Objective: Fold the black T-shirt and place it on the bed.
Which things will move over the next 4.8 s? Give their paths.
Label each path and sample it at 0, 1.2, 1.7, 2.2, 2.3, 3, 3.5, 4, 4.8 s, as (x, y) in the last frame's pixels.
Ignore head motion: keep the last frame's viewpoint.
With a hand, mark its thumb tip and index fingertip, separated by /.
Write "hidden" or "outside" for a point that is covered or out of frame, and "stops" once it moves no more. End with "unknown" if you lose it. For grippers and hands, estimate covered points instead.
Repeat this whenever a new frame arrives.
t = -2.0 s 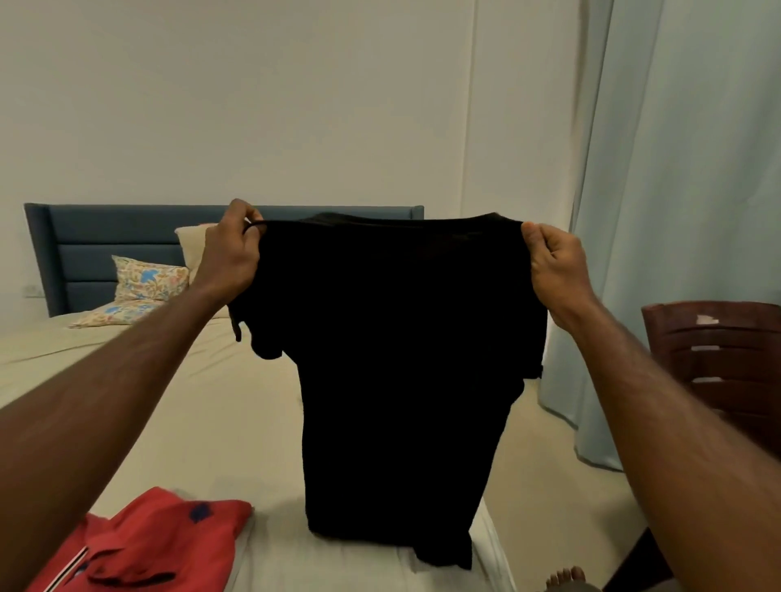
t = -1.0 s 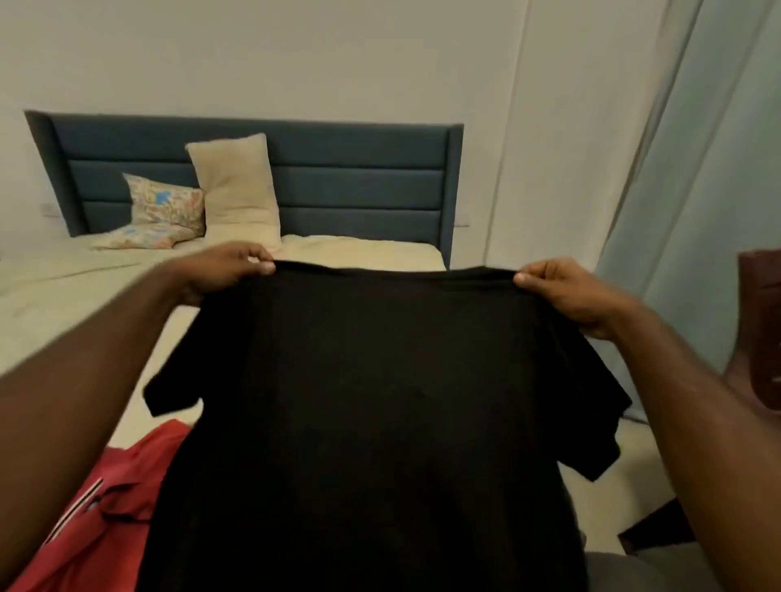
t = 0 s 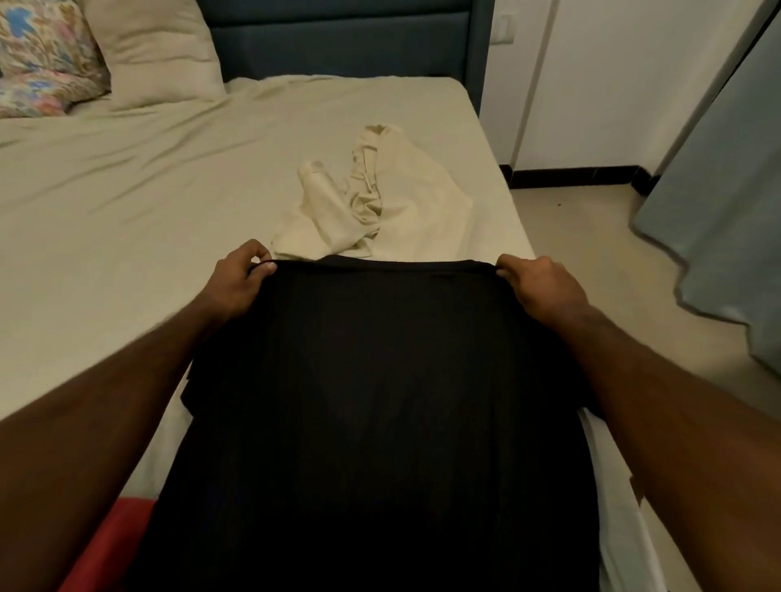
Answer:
black T-shirt with white print: (384, 439) (381, 447) (360, 523) (367, 564) (366, 588) outside outside outside outside
left hand: (271, 264)/(267, 271) (206, 312)/(168, 327) (211, 460)/(176, 469) outside outside outside outside outside outside
right hand: (502, 264)/(504, 270) (598, 313)/(618, 352) (558, 456)/(601, 454) outside outside outside outside outside outside

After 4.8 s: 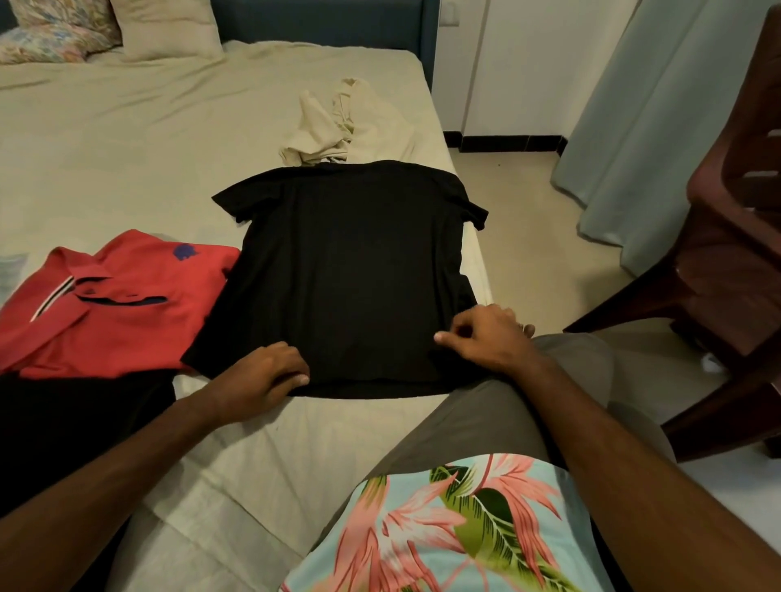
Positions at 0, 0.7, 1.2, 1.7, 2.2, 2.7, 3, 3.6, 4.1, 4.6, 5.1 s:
black T-shirt with white print: (348, 277) (351, 277) (349, 277) (350, 270) (353, 268) (353, 264) (376, 268) (384, 267) (387, 271) (382, 280) (381, 260)
left hand: (308, 375)/(305, 381) (209, 350)/(193, 343) (235, 282)/(215, 289) (252, 246)/(241, 255) (262, 260)/(251, 254) (255, 234)/(259, 235) (328, 216)/(332, 218) (325, 287)/(321, 261) (305, 345)/(322, 312) (311, 257)/(311, 252) (336, 213)/(323, 201)
right hand: (438, 332)/(457, 346) (475, 341)/(493, 329) (384, 281)/(395, 274) (273, 207)/(258, 209) (236, 212)/(226, 210) (266, 184)/(261, 160) (343, 187)/(345, 157) (317, 246)/(330, 234) (328, 292)/(333, 255) (368, 238)/(372, 242) (366, 170)/(372, 182)

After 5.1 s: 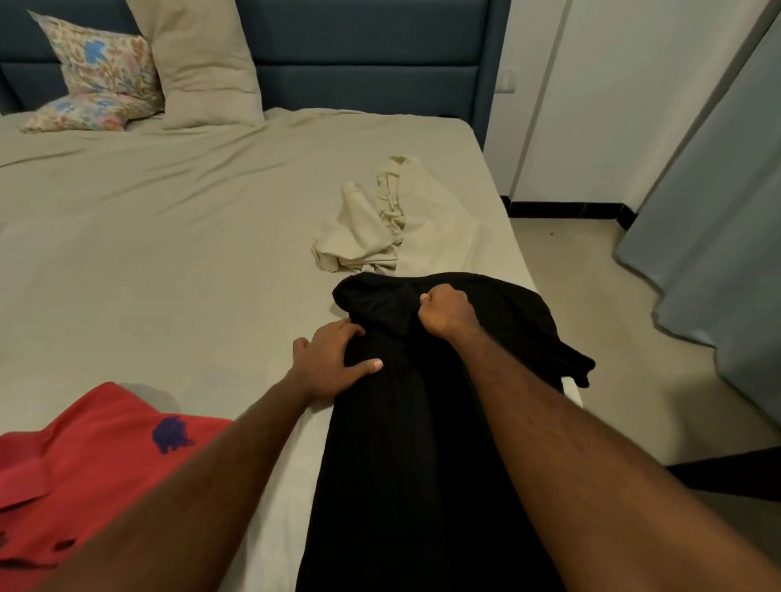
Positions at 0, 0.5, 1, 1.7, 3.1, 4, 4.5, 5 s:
black T-shirt with white print: (439, 427) (436, 417) (445, 422) (442, 429) (443, 442) (424, 457) (429, 481) (431, 491)
left hand: (380, 358)/(362, 331) (392, 367)/(367, 298) (406, 337)/(392, 289) (402, 385)/(395, 296) (552, 383)/(541, 401) (455, 382)/(454, 389) (486, 428)/(474, 424) (481, 503)/(461, 489)
right hand: (422, 295)/(428, 305) (438, 285)/(452, 285) (429, 332)/(439, 311) (441, 352)/(437, 323) (576, 292)/(571, 291) (502, 492)/(518, 485) (504, 571)/(501, 528) outside

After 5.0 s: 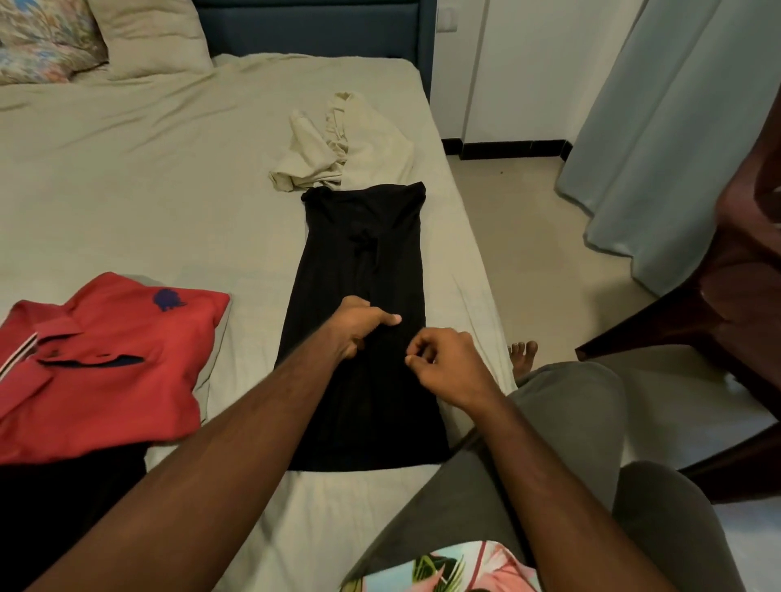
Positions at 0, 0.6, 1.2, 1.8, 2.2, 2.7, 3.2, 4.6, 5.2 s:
black T-shirt with white print: (362, 311) (355, 316) (351, 322) (346, 323) (347, 321) (347, 322) (349, 320) (357, 283) (357, 282)
left hand: (400, 320)/(387, 315) (387, 375)/(383, 385) (348, 433)/(340, 455) (320, 446)/(308, 420) (330, 418)/(326, 423) (340, 444)/(338, 446) (272, 454)/(321, 422) (305, 319)/(284, 351) (279, 312)/(280, 337)
right hand: (410, 358)/(408, 359) (416, 375)/(413, 374) (422, 385)/(414, 382) (337, 438)/(344, 422) (347, 429)/(349, 418) (346, 425)/(347, 422) (383, 446)/(346, 409) (414, 319)/(422, 344) (430, 311)/(430, 326)

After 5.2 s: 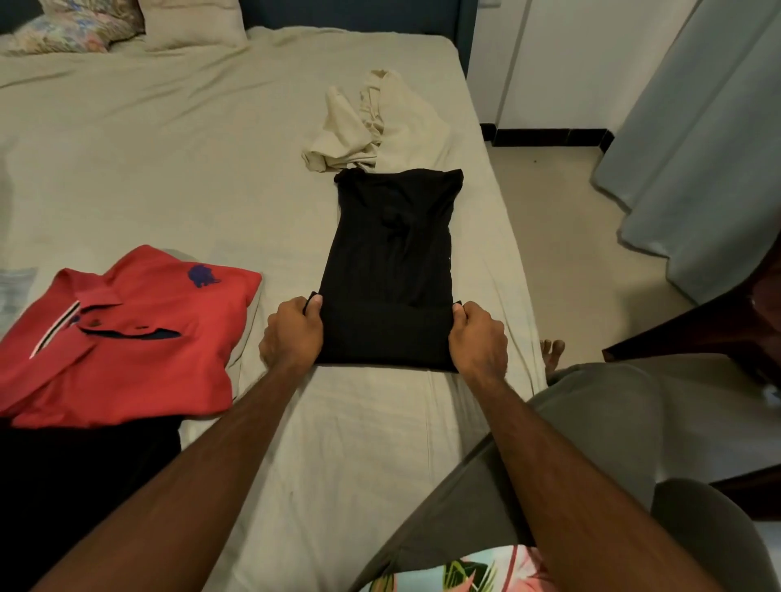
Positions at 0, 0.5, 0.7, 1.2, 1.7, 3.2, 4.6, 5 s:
black T-shirt with white print: (390, 269) (391, 269) (389, 266) (390, 270) (390, 258) (390, 299) (396, 266) (418, 189)
left hand: (312, 295)/(310, 320) (308, 294)/(292, 306) (371, 324)/(372, 302) (331, 373)/(330, 311) (329, 337)/(342, 310) (324, 253)/(319, 272) (347, 206)/(354, 194) (329, 185)/(345, 161)
right hand: (464, 302)/(462, 318) (467, 309)/(481, 321) (431, 311)/(429, 300) (437, 373)/(442, 318) (448, 341)/(432, 323) (456, 264)/(458, 283) (455, 204)/(453, 211) (450, 227)/(462, 211)

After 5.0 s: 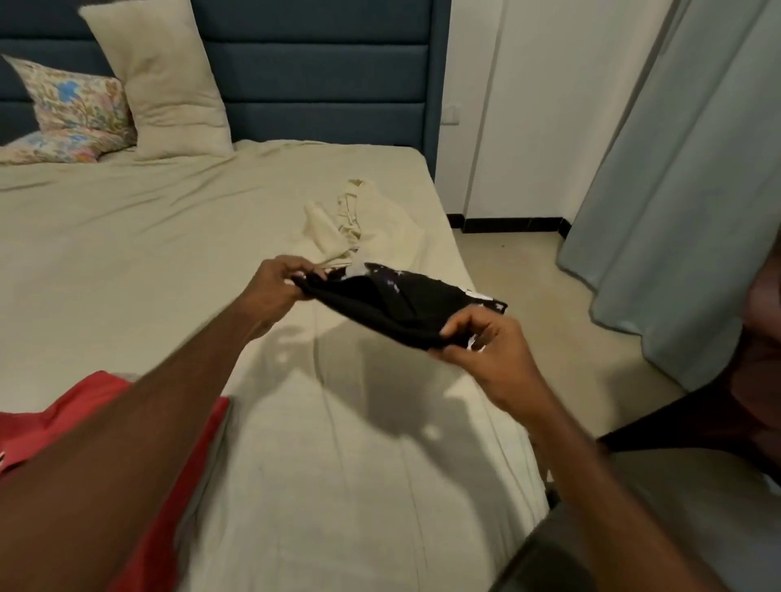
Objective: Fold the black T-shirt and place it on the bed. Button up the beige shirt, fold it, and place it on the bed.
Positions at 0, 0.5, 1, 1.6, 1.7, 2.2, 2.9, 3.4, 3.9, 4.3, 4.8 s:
black T-shirt with white print: (397, 302) (352, 435) (351, 436) (181, 434) (133, 445) (140, 473) (72, 487) stops
beige shirt: (364, 228) (364, 228) (364, 228) (364, 228) (364, 228) (364, 228) (364, 228) (354, 236) (359, 286) (379, 303) (409, 384)
left hand: (306, 305)/(322, 285) (238, 421)/(244, 397) (317, 453)/(286, 452) (75, 442)/(74, 414) (8, 458)/(3, 428) (107, 396)/(108, 394) (318, 326)/(316, 330) (343, 325)/(337, 332) (369, 364)/(355, 338) (395, 447)/(407, 431) (418, 410)/(408, 397)
right hand: (432, 357)/(444, 343) (314, 573)/(324, 544) (391, 418)/(399, 412) (219, 452)/(220, 423) (166, 462)/(168, 435) (192, 410)/(205, 409) (371, 325)/(371, 331) (388, 302)/(378, 301) (402, 426)/(420, 425) (436, 413)/(441, 398) (449, 473)/(453, 473)

